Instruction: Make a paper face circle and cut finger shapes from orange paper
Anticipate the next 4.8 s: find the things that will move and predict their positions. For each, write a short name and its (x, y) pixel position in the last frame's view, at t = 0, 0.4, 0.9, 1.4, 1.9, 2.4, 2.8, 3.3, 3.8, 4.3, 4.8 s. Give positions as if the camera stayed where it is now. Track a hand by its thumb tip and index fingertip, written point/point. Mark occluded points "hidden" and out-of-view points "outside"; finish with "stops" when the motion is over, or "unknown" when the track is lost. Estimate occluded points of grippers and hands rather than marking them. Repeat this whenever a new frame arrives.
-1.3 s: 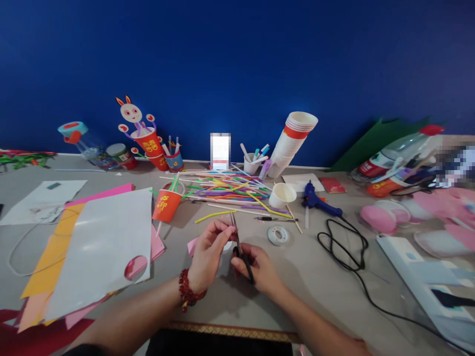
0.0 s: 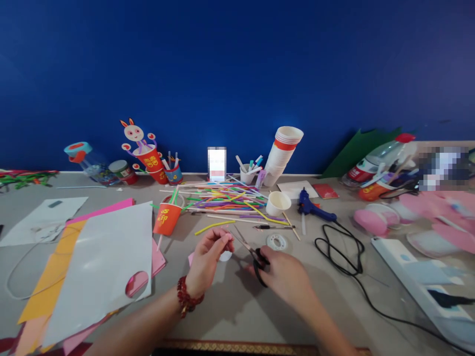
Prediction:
black-handled scissors: (254, 255) (269, 268) (266, 268) (260, 268) (264, 278) stops
glue stick: (260, 180) (260, 180) (260, 180) (260, 180) (260, 180) (260, 180) (260, 180) (261, 180) (271, 172) (248, 295) (232, 247)
purple glue stick cap: (262, 173) (262, 173) (262, 173) (262, 173) (262, 173) (262, 173) (262, 173) (264, 174) (279, 164) (232, 276) (229, 238)
small pink paper circle: (229, 236) (225, 230) (226, 234) (226, 239) (238, 244) (231, 240) (229, 239) (230, 241) (229, 238) (216, 216) (203, 194)
small pink paper circle: hidden hidden hidden hidden (242, 250) (242, 241) (247, 236) stops
pink paper strip: (192, 257) (192, 257) (206, 240) (193, 237) stops
left hand: (228, 236)/(228, 239) (224, 228)/(221, 232) (208, 233)/(205, 236) (227, 237)/(226, 241) (239, 241)/(237, 247) (236, 238)/(233, 242) (233, 237)/(229, 240) (233, 238)/(228, 242) (227, 238)/(226, 240) (226, 245)/(230, 242) (226, 217)/(229, 216)
right hand: (252, 266)/(262, 265) (272, 278)/(281, 269) (267, 274)/(275, 270) (266, 274)/(272, 264) (246, 252)/(247, 250) (247, 240)/(247, 242) (251, 232)/(251, 233) (265, 175)/(269, 173) (272, 170)/(277, 168) (227, 270)/(224, 260) (233, 255)/(229, 238)

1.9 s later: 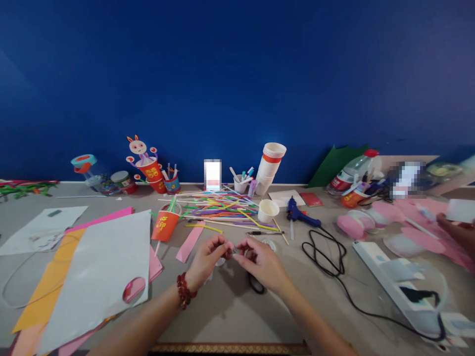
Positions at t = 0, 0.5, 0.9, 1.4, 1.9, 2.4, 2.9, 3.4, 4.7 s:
glue stick: (252, 190) (252, 190) (252, 190) (252, 189) (259, 181) (238, 288) (225, 250) (257, 254) (245, 254)
purple glue stick cap: (253, 183) (253, 183) (253, 183) (254, 183) (265, 175) (224, 272) (222, 240) hidden (223, 225)
small pink paper circle: (231, 246) (225, 243) (223, 243) (224, 244) (223, 241) (211, 221) (200, 201) (189, 181) (231, 249)
small pink paper circle: (234, 250) (234, 244) (239, 240) stops
left hand: (231, 243)/(230, 249) (229, 241)/(226, 246) (226, 241)/(223, 244) (226, 242)/(222, 245) (221, 241)/(220, 243) (220, 245)/(223, 242) (220, 221)/(222, 220) (196, 184)/(197, 183) (229, 247)/(226, 250)
right hand: (238, 254)/(239, 253) (239, 244)/(240, 247) (244, 237)/(244, 238) (256, 185)/(259, 182) (260, 180)/(264, 178) (220, 265)/(217, 259) (226, 258)/(223, 242) (254, 260)/(249, 245) (244, 261)/(240, 246)

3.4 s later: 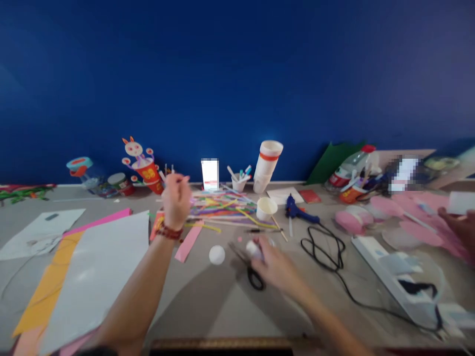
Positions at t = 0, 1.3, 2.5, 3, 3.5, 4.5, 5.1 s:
glue stick: (255, 251) (243, 250) (241, 250) stops
small pink paper circle: (186, 179) (229, 246) (230, 252) stops
left hand: (194, 182)/(195, 181) (227, 244)/(224, 247) (233, 250)/(230, 248) stops
right hand: (252, 257)/(248, 242) (242, 258)/(238, 244) (242, 260)/(237, 246) stops

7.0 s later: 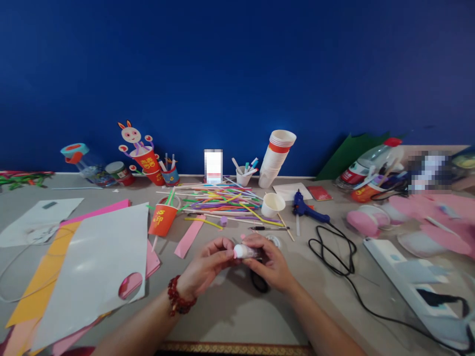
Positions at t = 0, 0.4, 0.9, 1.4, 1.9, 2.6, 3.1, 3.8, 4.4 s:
glue stick: (246, 252) (249, 244) (229, 280) stops
small pink paper circle: (235, 254) (221, 243) (215, 248) (216, 248) (217, 248) (216, 249) (216, 249) hidden hidden
left hand: (234, 251)/(231, 251) (222, 242)/(219, 246) (218, 246)/(213, 248) (218, 246)/(214, 248) (216, 246)/(214, 248) (213, 245)/(216, 245) (200, 259)/(219, 250) (245, 235)/(245, 237) (238, 230)/(239, 228)
right hand: (247, 260)/(245, 247) (248, 252)/(247, 240) (234, 281)/(228, 277) (234, 283)/(225, 279) stops

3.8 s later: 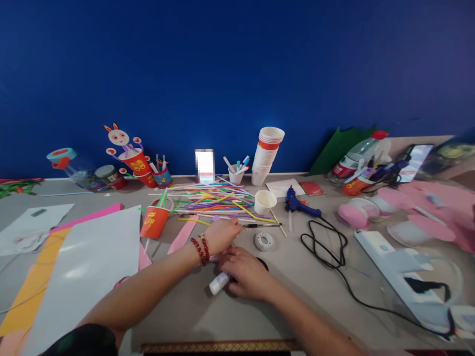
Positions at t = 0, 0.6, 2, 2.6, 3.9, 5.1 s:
glue stick: (220, 283) (220, 281) (236, 253) stops
small pink paper circle: (237, 233) (229, 229) (222, 251) (222, 255) stops
left hand: (238, 234)/(238, 235) (229, 229)/(231, 227) (221, 248)/(217, 253) (223, 252)/(220, 254) (227, 255)/(222, 251) (228, 255)/(223, 249)
right hand: (228, 283)/(220, 279) (229, 282)/(220, 277) (235, 259)/(234, 257) (231, 259)/(231, 258) (236, 258)/(231, 257) (236, 258)/(231, 256)

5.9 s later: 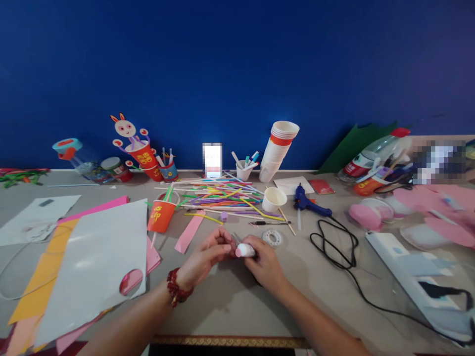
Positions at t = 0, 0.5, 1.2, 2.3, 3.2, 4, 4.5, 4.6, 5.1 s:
glue stick: (246, 250) (245, 250) (247, 256) (229, 279) stops
small pink paper circle: (237, 253) (237, 252) (223, 243) stops
left hand: (234, 246)/(232, 243) (237, 249)/(233, 251) (226, 240)/(220, 242) (224, 243)/(220, 243) (222, 242)/(219, 245) (222, 241)/(219, 238) (217, 236)/(224, 237) (217, 242)/(227, 241) (220, 284)/(229, 243)
right hand: (246, 254)/(241, 253) (246, 253)/(242, 252) (243, 256)/(242, 256) (234, 277)/(228, 271) stops

